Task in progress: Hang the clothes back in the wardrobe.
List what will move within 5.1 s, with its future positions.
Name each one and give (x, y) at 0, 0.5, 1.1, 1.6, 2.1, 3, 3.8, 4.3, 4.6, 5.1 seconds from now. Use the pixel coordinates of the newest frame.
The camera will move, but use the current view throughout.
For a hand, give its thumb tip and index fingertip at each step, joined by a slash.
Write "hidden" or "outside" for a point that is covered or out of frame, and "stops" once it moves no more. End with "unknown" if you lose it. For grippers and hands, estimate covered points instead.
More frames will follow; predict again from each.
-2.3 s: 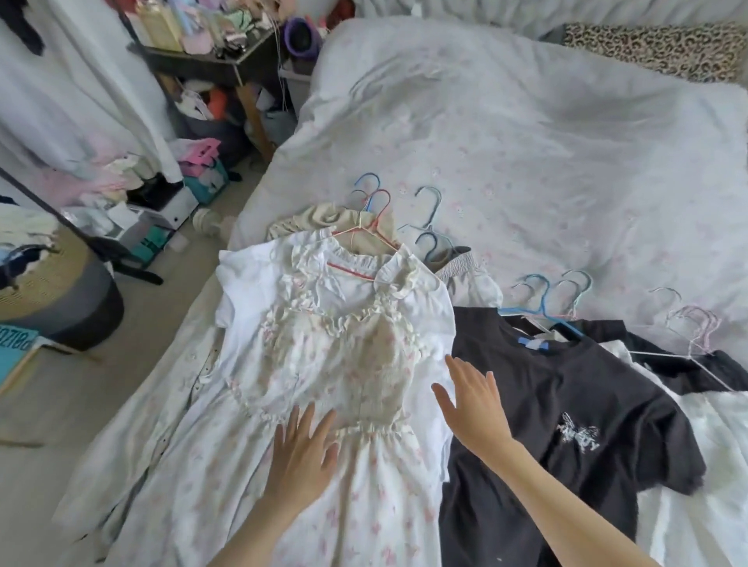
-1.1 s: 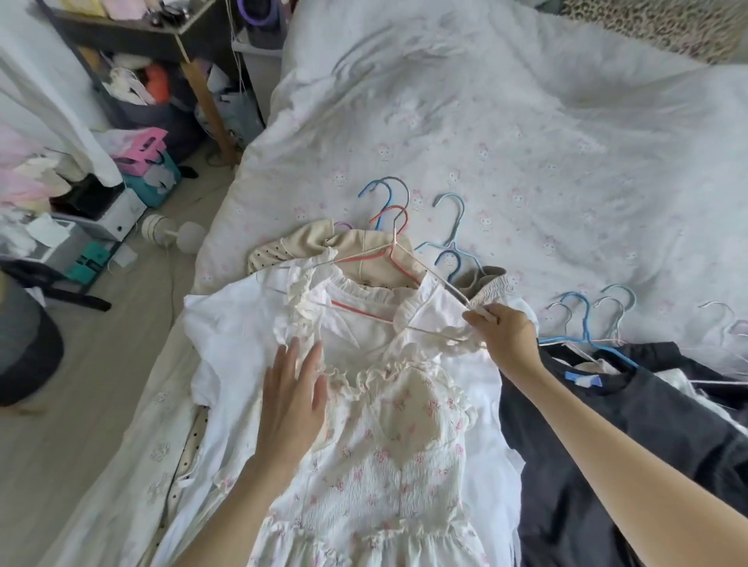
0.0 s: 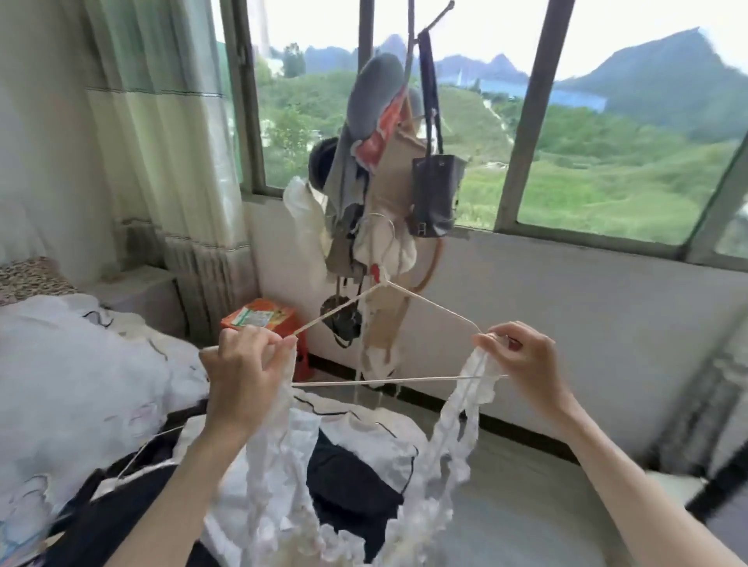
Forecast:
floral ruffled dress on white hanger: (345, 549) (582, 522) outside outside hidden hidden hidden hidden hidden hidden
left hand: (295, 340)/(283, 354) (563, 367)/(540, 377) outside outside unknown
right hand: (477, 339)/(482, 342) outside outside unknown

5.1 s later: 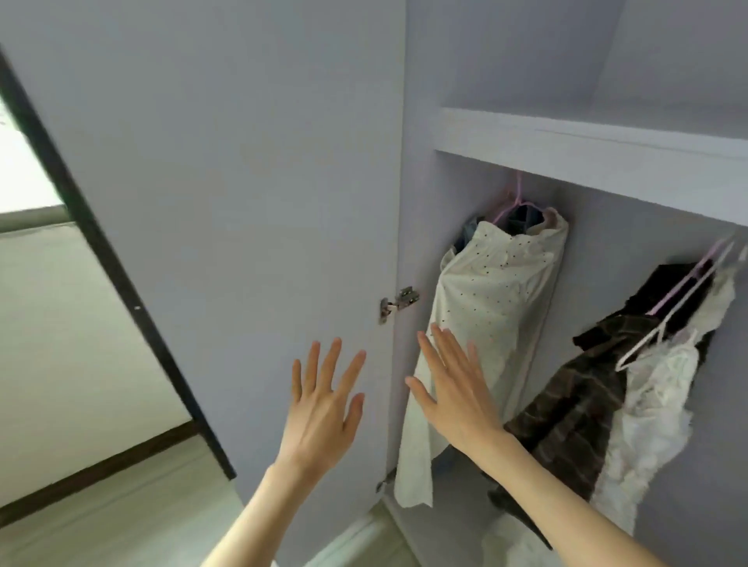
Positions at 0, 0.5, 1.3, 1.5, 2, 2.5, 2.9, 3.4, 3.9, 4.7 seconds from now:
left hand: (356, 391)/(358, 352) outside unknown
right hand: (411, 376)/(421, 323) outside unknown

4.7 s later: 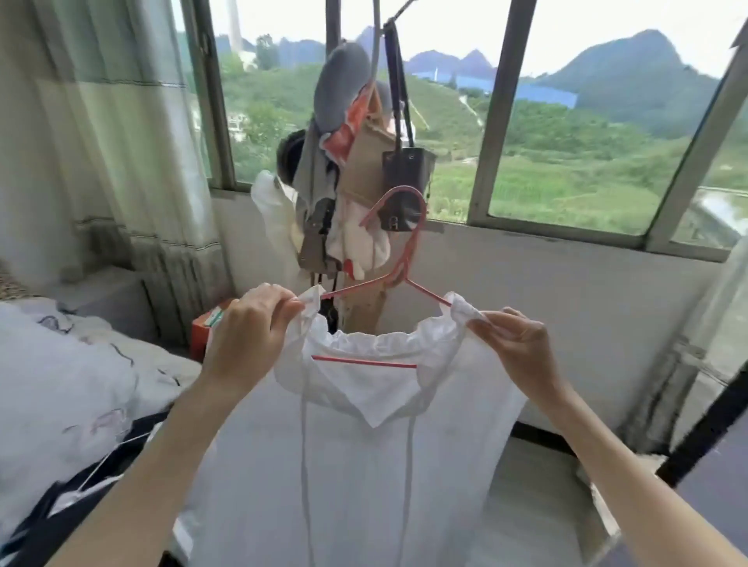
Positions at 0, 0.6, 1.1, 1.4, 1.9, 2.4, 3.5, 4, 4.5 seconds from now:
white tie-neck dress on red hanger: (351, 479) (565, 502) outside outside outside hidden hidden hidden hidden
left hand: (303, 295)/(293, 308) (582, 306)/(574, 317) outside outside outside unknown
right hand: (468, 323)/(465, 320) outside outside unknown

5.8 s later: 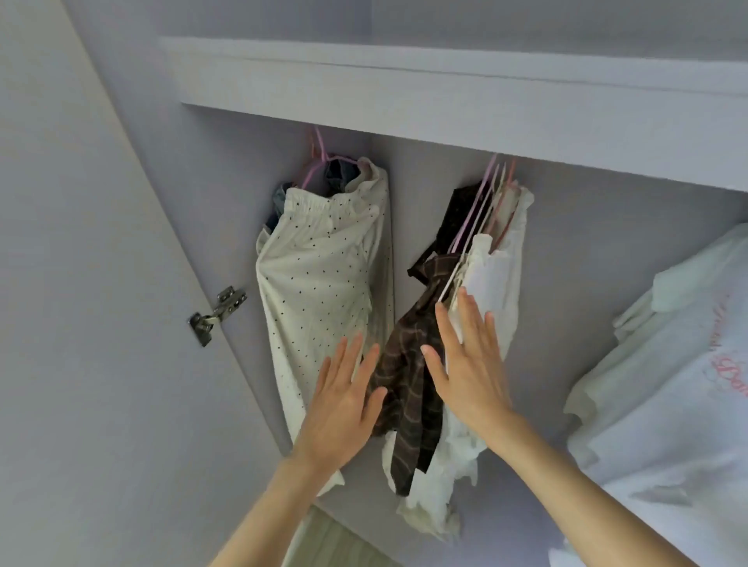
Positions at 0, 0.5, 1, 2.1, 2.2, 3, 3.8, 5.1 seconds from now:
left hand: (383, 386)/(376, 339) outside unknown
right hand: (427, 337)/(440, 309) (167, 559)/(187, 485) unknown

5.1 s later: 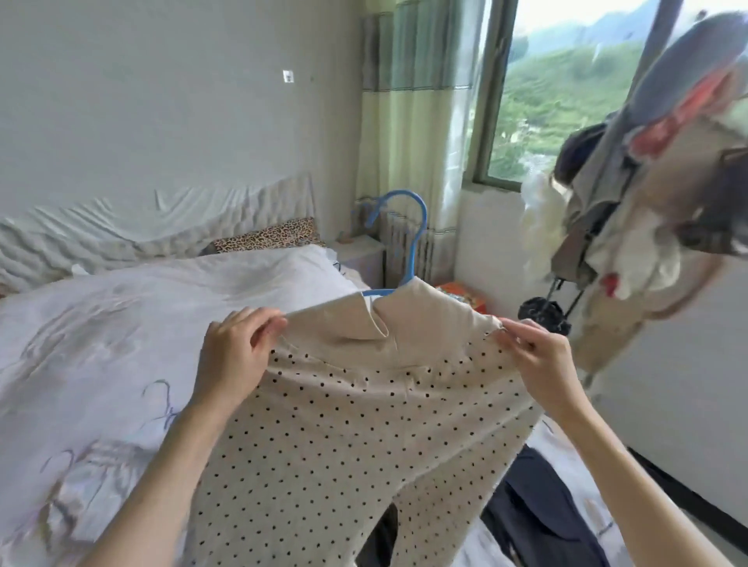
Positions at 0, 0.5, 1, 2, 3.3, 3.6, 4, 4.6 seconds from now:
beige polka-dot pants on blue hanger: (362, 444) outside outside hidden hidden hidden hidden hidden
left hand: (284, 320)/(282, 319) (606, 296)/(604, 294) outside unknown
right hand: (488, 333)/(486, 318) outside unknown

